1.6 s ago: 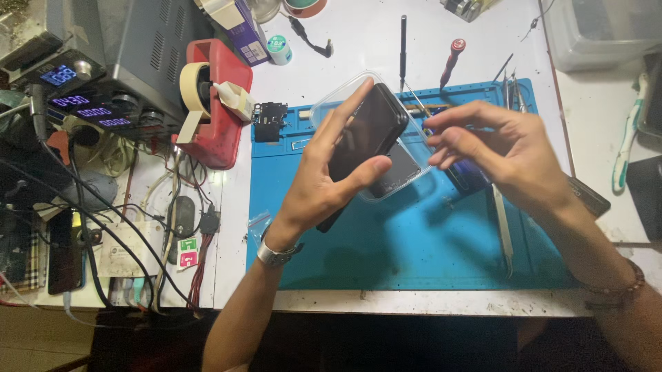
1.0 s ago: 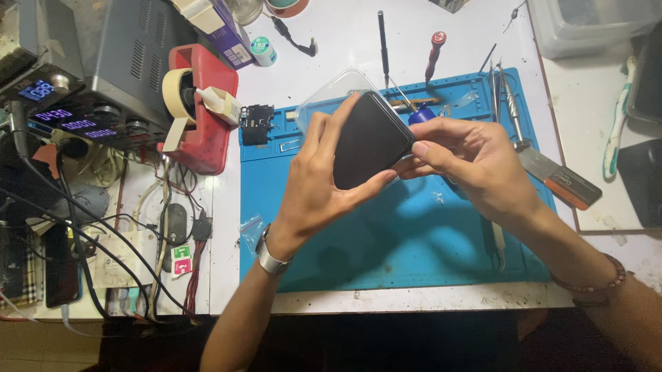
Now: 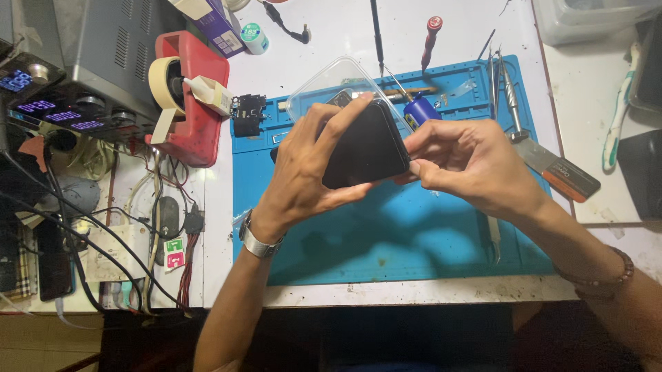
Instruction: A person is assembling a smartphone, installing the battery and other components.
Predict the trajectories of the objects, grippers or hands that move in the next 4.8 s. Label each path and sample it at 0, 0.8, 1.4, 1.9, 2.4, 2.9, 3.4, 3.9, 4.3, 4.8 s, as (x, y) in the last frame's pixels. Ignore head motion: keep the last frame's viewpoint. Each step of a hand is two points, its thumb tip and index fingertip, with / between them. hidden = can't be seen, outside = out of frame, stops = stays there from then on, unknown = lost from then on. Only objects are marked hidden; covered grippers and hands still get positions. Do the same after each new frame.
black smartphone: (360, 151) (355, 161) (366, 174) (350, 224) (358, 143) (373, 105) (372, 120) (387, 135) (400, 153) (365, 128)
left hand: (378, 183)/(363, 105) (380, 198)/(369, 128) (386, 211)/(389, 139) (358, 257)/(389, 197) (340, 192)/(380, 132) (367, 122)/(341, 64) (366, 139)/(340, 82) (380, 151)/(359, 84) (401, 172)/(381, 100) (385, 163)/(365, 105)
right hand: (408, 169)/(402, 165) (410, 172)/(388, 130) (413, 149)/(396, 138) (403, 209)/(403, 219) (418, 198)/(391, 172) (401, 173)/(387, 151) (396, 157)/(395, 181) (418, 143)/(427, 58) (444, 103)/(449, 92) (386, 234)/(388, 183)

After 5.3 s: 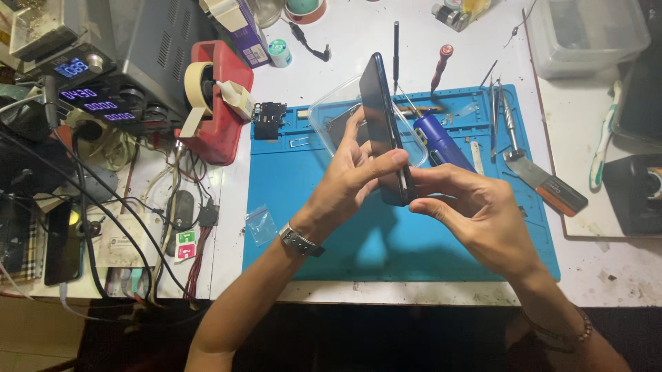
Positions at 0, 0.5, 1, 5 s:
black smartphone: (387, 129) (383, 134) (373, 121) (366, 121)
left hand: (400, 161)/(368, 109) (395, 165)/(382, 113) (386, 158)/(363, 100) (381, 154)/(362, 97)
right hand: (416, 210)/(410, 178) (521, 217)/(527, 206) (636, 240)/(635, 239) outside/(645, 198)

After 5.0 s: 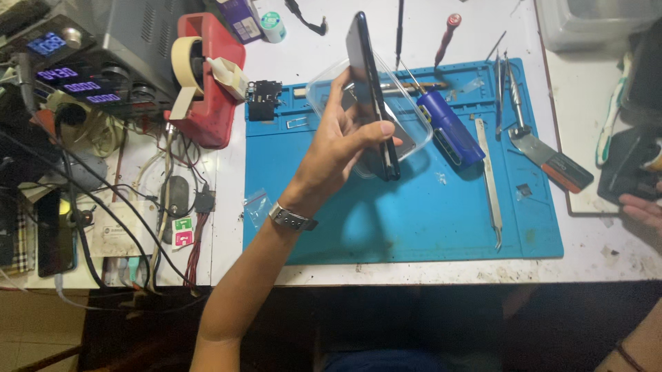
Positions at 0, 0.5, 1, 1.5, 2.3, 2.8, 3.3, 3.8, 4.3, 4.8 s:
black smartphone: (372, 96) (375, 95) (373, 100) (377, 101) (384, 106) (390, 108) (399, 116) (416, 138) stops
black tape dispenser: (634, 166) (656, 162) (635, 167) (634, 159) stops
left hand: (391, 131)/(367, 70) (392, 130)/(370, 70) (393, 134)/(370, 72) (396, 135)/(371, 73) (409, 142)/(365, 73) (414, 146)/(368, 74) (425, 162)/(382, 78) (433, 175)/(406, 103) stops
right hand: outside/(648, 172) (654, 205)/(659, 206) (651, 206)/(645, 216) outside/(654, 180) (452, 102)/(442, 68) (469, 86)/(454, 76) (481, 91)/(476, 89) (450, 124)/(450, 122) stops

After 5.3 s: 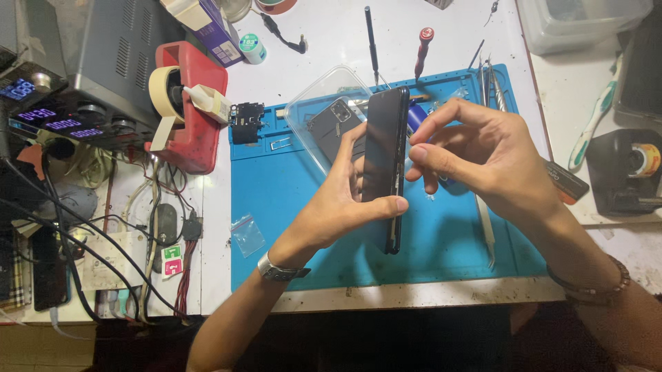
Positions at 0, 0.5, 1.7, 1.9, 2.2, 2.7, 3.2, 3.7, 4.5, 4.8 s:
black smartphone: (386, 167) (384, 164) (385, 164) (385, 165) (384, 164) (388, 167) (375, 152) (372, 146) stops
left hand: (406, 207)/(376, 129) (404, 203)/(380, 129) (407, 206)/(377, 125) (410, 207)/(376, 124) (412, 206)/(373, 118) (416, 214)/(381, 116) (402, 193)/(360, 110) (403, 184)/(356, 104) stops
right hand: (412, 156)/(419, 154) (413, 155)/(421, 153) (410, 154)/(417, 151) (409, 156)/(417, 153) (408, 159)/(417, 153) (417, 153)/(424, 155) (395, 164)/(394, 151) (403, 157)/(406, 168) (405, 155)/(407, 174) (403, 153)/(407, 165)

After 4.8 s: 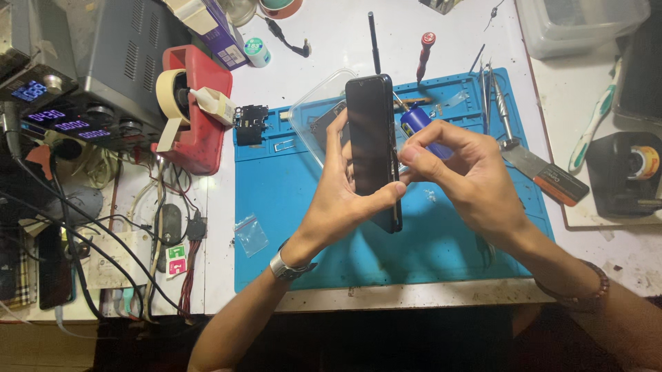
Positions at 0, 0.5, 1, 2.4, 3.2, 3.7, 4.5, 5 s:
black smartphone: (373, 151) (374, 151) (373, 151) (369, 157) (335, 129) (348, 131) (368, 149) (376, 153)
left hand: (403, 190)/(360, 112) (404, 190)/(361, 113) (405, 191)/(358, 111) (363, 196)/(399, 121) (366, 168)/(316, 92) (361, 172)/(335, 90) (375, 192)/(347, 98) (384, 198)/(350, 107)
right hand: (404, 157)/(407, 169) (402, 160)/(407, 171) (398, 166)/(409, 183) (385, 250)/(372, 161) (380, 198)/(365, 145) (381, 209)/(365, 156) (412, 147)/(402, 97) (408, 146)/(410, 104)

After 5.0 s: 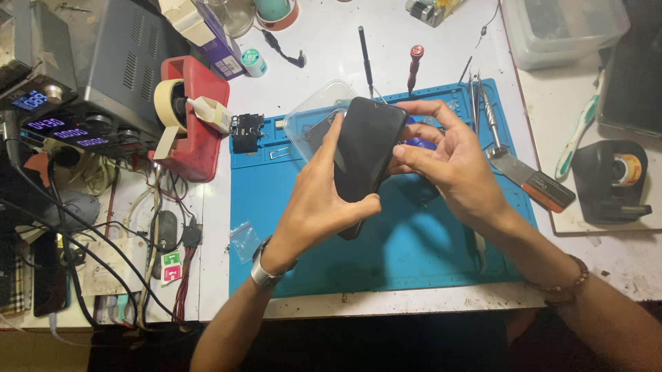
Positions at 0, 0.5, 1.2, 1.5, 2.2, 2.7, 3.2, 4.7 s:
black smartphone: (366, 160) (372, 161) (367, 154) (367, 156) (359, 162) (360, 183) (343, 182) (330, 177)
left hand: (375, 204)/(341, 117) (381, 209)/(347, 117) (363, 209)/(352, 111) (354, 211)/(361, 111) (344, 217)/(354, 124) (341, 232)/(365, 141) (324, 203)/(355, 146) (307, 165)/(335, 134)
right hand: (396, 154)/(398, 113) (412, 137)/(404, 122) (419, 137)/(411, 139) (418, 151)/(413, 146) (405, 174)/(398, 163) (409, 173)/(395, 150) (400, 168)/(378, 157) (346, 154)/(381, 159)

